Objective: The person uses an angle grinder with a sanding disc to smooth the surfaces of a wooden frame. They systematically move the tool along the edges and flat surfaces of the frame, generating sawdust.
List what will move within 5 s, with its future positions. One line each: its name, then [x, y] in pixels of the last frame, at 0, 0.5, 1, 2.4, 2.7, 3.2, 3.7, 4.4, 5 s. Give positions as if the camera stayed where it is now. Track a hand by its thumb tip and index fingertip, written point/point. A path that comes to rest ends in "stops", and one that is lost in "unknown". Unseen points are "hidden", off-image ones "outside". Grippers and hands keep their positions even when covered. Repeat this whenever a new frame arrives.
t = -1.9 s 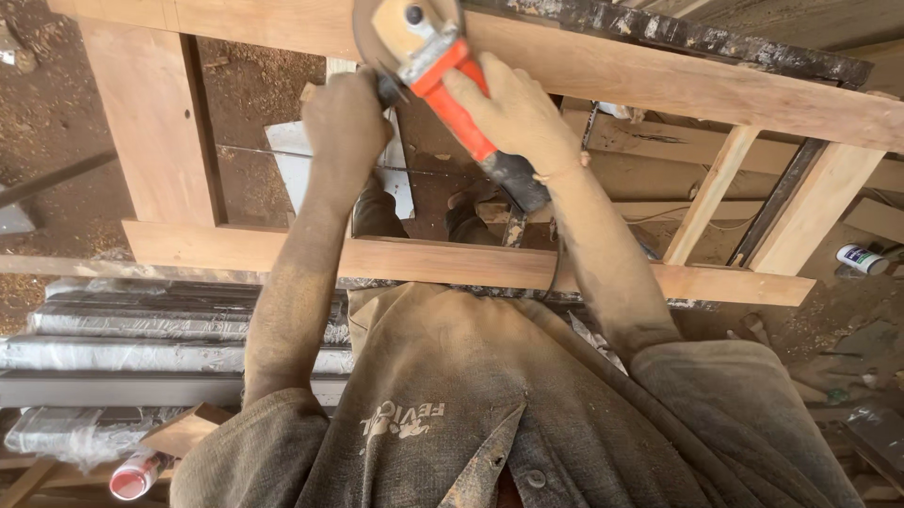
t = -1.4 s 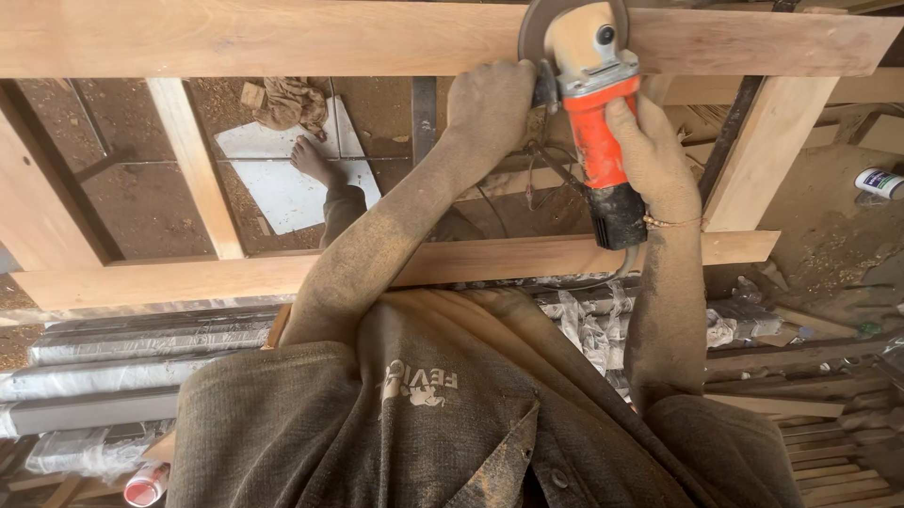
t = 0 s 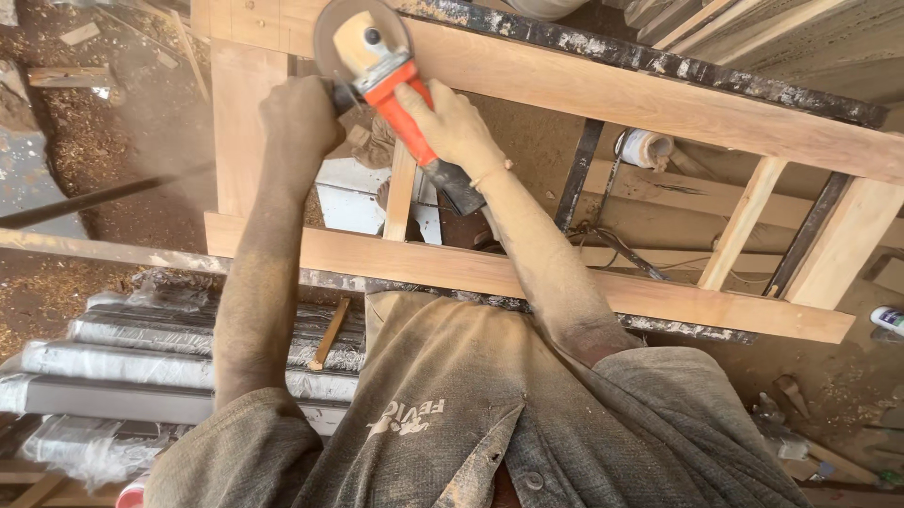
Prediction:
orange angle grinder with sanding disc: [400, 102] [612, 143] [621, 133] outside outside [827, 145] [615, 103] [450, 27] outside
left hand: [334, 114]/[336, 104] [518, 127]/[521, 126] [538, 160]/[535, 143] outside outside [550, 34]/outside [362, 9]/outside [300, 53]/[248, 10] [221, 4]/outside
right hand: [404, 87]/[425, 108] [616, 116]/[601, 117] [650, 133]/[655, 149] outside outside [799, 157]/[833, 125] [591, 119]/[616, 87] [431, 58]/[446, 15] [241, 5]/outside

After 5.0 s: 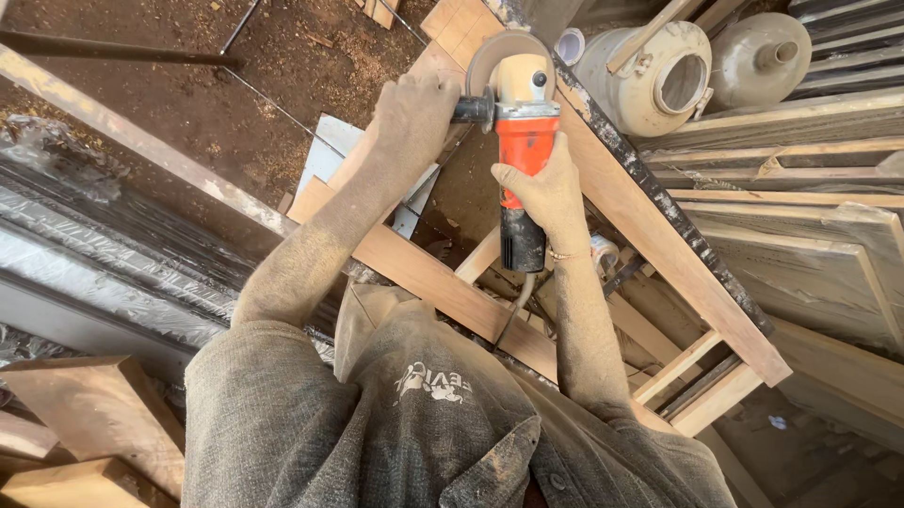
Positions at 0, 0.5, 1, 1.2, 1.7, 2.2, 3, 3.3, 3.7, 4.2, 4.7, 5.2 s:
orange angle grinder with sanding disc: [525, 147] [524, 125] [492, 105] [506, 131] [489, 111] [653, 262] [615, 238] [535, 143] [577, 187] [582, 163] [584, 160] [661, 295]
left hand: [458, 124]/[443, 105] [463, 119]/[438, 105] [444, 101]/[421, 70] [457, 116]/[429, 89] [449, 113]/[419, 91] [601, 212]/[607, 207] [574, 181]/[574, 183] [478, 119]/[478, 107] [534, 124]/[529, 131] [519, 100]/[518, 98] [522, 124]/[531, 113] [658, 236]/[659, 231]
right hand: [496, 169]/[528, 137] [504, 164]/[532, 124] [486, 117]/[505, 102] [503, 117]/[509, 106] [501, 104]/[508, 93] [669, 255]/[657, 241] [632, 231]/[630, 214] [547, 139]/[556, 127] [589, 171]/[584, 156] [591, 147]/[592, 131] [600, 157]/[606, 147] [688, 292]/[670, 278]

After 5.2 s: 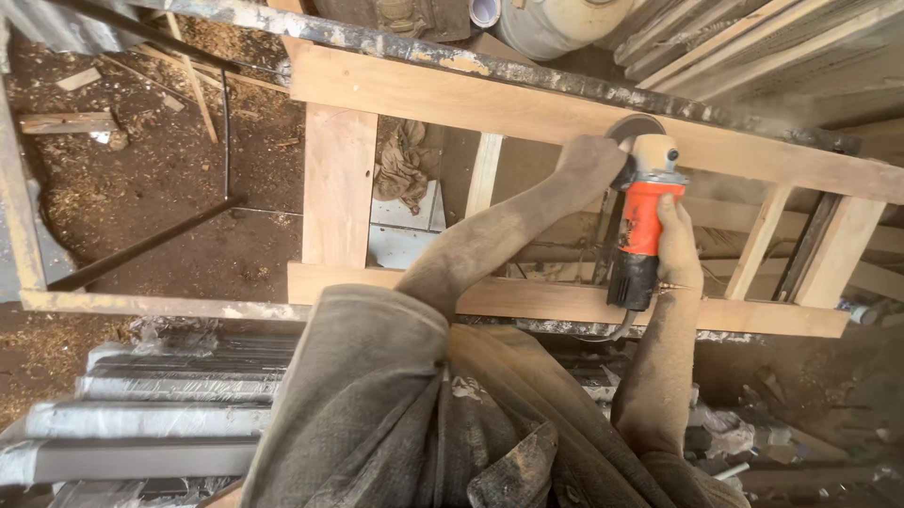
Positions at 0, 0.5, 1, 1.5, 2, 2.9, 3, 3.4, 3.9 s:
orange angle grinder with sanding disc: [648, 207] [449, 137] [328, 170] [342, 110] [241, 322] [335, 105] [348, 91] [360, 79] [362, 60]
left hand: [608, 158]/[608, 152] [400, 125]/[394, 119] [282, 201]/[274, 188] [273, 146]/[267, 126] [222, 370]/[211, 357] [290, 131]/[281, 117] [294, 121]/[289, 104] [316, 99]/[307, 97] [317, 88]/[308, 84]
right hand: [665, 191]/[647, 186] [458, 126]/[455, 123] [323, 170]/[356, 168] [323, 105]/[334, 112] [226, 335]/[259, 300] [323, 89]/[342, 83] [334, 74]/[348, 71] [350, 61]/[354, 53] [355, 42]/[360, 40]

